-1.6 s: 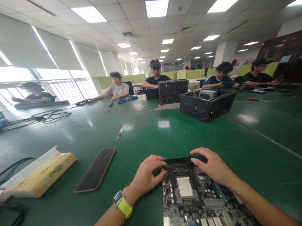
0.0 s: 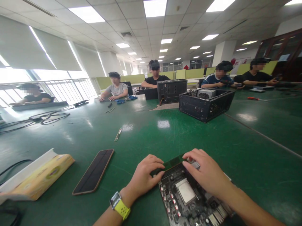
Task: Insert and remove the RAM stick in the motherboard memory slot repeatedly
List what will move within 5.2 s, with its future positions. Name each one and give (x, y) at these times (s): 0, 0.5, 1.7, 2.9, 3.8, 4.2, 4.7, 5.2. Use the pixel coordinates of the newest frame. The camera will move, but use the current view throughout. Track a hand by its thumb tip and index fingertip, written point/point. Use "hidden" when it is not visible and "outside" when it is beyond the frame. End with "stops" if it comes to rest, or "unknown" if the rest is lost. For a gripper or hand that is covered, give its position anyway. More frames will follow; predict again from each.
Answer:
black motherboard: (197, 191) (197, 191) (197, 190) (199, 181) (219, 130) (219, 140) (201, 183) (196, 200)
green RAM stick: (172, 164) (174, 165) (173, 164) (176, 159) (204, 124) (202, 131) (183, 160) (174, 172)
left hand: (163, 172)/(166, 169) (161, 172)/(165, 175) (159, 168)/(161, 173) (155, 161)/(156, 165) (156, 164)/(157, 168) (157, 164)/(158, 168) (161, 172)/(162, 166) (165, 180)/(167, 168)
right hand: (185, 162)/(183, 162) (189, 160)/(185, 158) (189, 157)/(186, 158) (170, 209)/(175, 210) (214, 141)/(214, 140) (203, 153)/(206, 155) (191, 162)/(187, 155) (186, 176)/(179, 170)

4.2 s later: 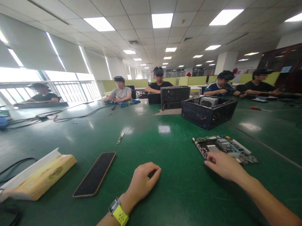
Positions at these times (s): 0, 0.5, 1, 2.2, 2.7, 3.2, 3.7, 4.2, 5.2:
black motherboard: (223, 149) (205, 194) (199, 212) (200, 212) (200, 212) (207, 199) (213, 187) (248, 148) (213, 191)
green RAM stick: (206, 139) (186, 168) (177, 180) (177, 178) (177, 178) (185, 169) (192, 162) (228, 135) (186, 165)
left hand: (160, 170)/(161, 175) (163, 179)/(165, 173) (168, 188)/(170, 175) (163, 180)/(168, 177) (163, 182)/(169, 176) (159, 170)/(161, 164) (158, 170)/(160, 164) (159, 172)/(162, 168) (161, 174)/(164, 172)
right hand: (206, 162)/(209, 165) (195, 170)/(190, 164) (189, 185)/(182, 178) (192, 177)/(186, 179) (192, 178)/(186, 178) unknown

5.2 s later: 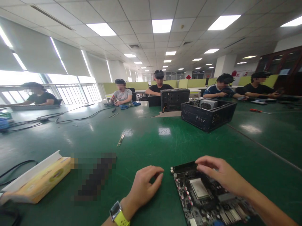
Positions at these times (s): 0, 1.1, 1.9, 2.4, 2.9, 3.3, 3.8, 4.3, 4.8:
black motherboard: (212, 193) (201, 205) (201, 205) (201, 200) (204, 195) (224, 146) (218, 164) (207, 200) (202, 209)
green RAM stick: (185, 167) (180, 175) (180, 174) (179, 175) (181, 170) (207, 136) (198, 150) (184, 170) (179, 175)
left hand: (161, 176)/(164, 174) (164, 182)/(171, 182) (165, 182)/(170, 181) (159, 174)/(163, 169) (159, 173)/(162, 170) (159, 174)/(162, 171) (162, 178)/(166, 176) (167, 184)/(171, 178) (167, 183)/(170, 180)
right hand: (202, 171)/(195, 169) (194, 172)/(190, 172) (194, 170)/(190, 171) (170, 225)/(174, 224) outside (211, 155)/(209, 155) (198, 181)/(204, 190) (200, 166)/(197, 163) (194, 173)/(190, 174)

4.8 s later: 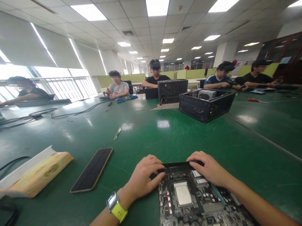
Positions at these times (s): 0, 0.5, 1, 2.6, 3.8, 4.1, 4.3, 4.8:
black motherboard: (197, 196) (197, 196) (197, 196) (200, 189) (200, 180) (199, 185) stops
green RAM stick: (176, 165) (175, 167) (175, 166) (178, 163) (182, 154) (178, 157) stops
left hand: (163, 174)/(166, 170) (162, 173)/(165, 175) (162, 175)/(164, 177) (157, 169)/(161, 167) (159, 169)/(163, 168) (161, 172)/(165, 167) (166, 182)/(167, 161) (166, 180)/(168, 161)
right hand: (191, 163)/(187, 164) (190, 163)/(185, 163) (190, 163)/(185, 164) (168, 210)/(173, 210) (199, 195)/(180, 182) (196, 152)/(193, 149) (195, 155)/(191, 153) (195, 155)/(191, 156)

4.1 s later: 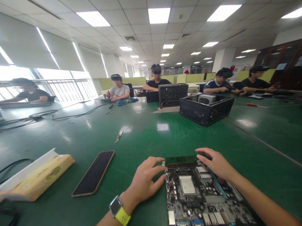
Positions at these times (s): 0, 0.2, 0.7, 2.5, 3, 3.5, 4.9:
black motherboard: (202, 189) (202, 189) (202, 190) (237, 147) (234, 146) (195, 171) (191, 194)
green RAM stick: (181, 160) (181, 160) (181, 161) (221, 133) (216, 133) (179, 153) (175, 168)
left hand: (164, 176)/(168, 170) (169, 186)/(170, 164) (169, 184)/(171, 164) unknown
right hand: (199, 156)/(195, 153) (197, 158)/(193, 157) (197, 159)/(193, 159) (215, 150)/(215, 150) (216, 153)/(217, 157) (178, 187)/(174, 182) (188, 165)/(185, 166)

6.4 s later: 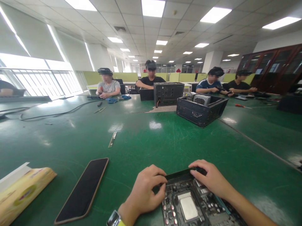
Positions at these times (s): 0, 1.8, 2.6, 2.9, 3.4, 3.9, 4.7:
black motherboard: (200, 204) (201, 189) (224, 156) (198, 187) (196, 190) (196, 192) (196, 193)
green RAM stick: (178, 175) (181, 168) (207, 140) (175, 162) (176, 162) (177, 163) (177, 165)
left hand: (163, 185)/(169, 186) (158, 176)/(162, 177) (159, 174)/(160, 180) (161, 177)/(165, 177) (161, 181)/(163, 159) (161, 180)/(166, 164) (162, 179)/(166, 168)
right hand: (193, 171)/(189, 170) (173, 216)/(180, 222) (201, 164)/(207, 172) (198, 170)/(191, 166) (195, 166)/(191, 156) (194, 165)/(188, 156) (194, 165)/(188, 161)

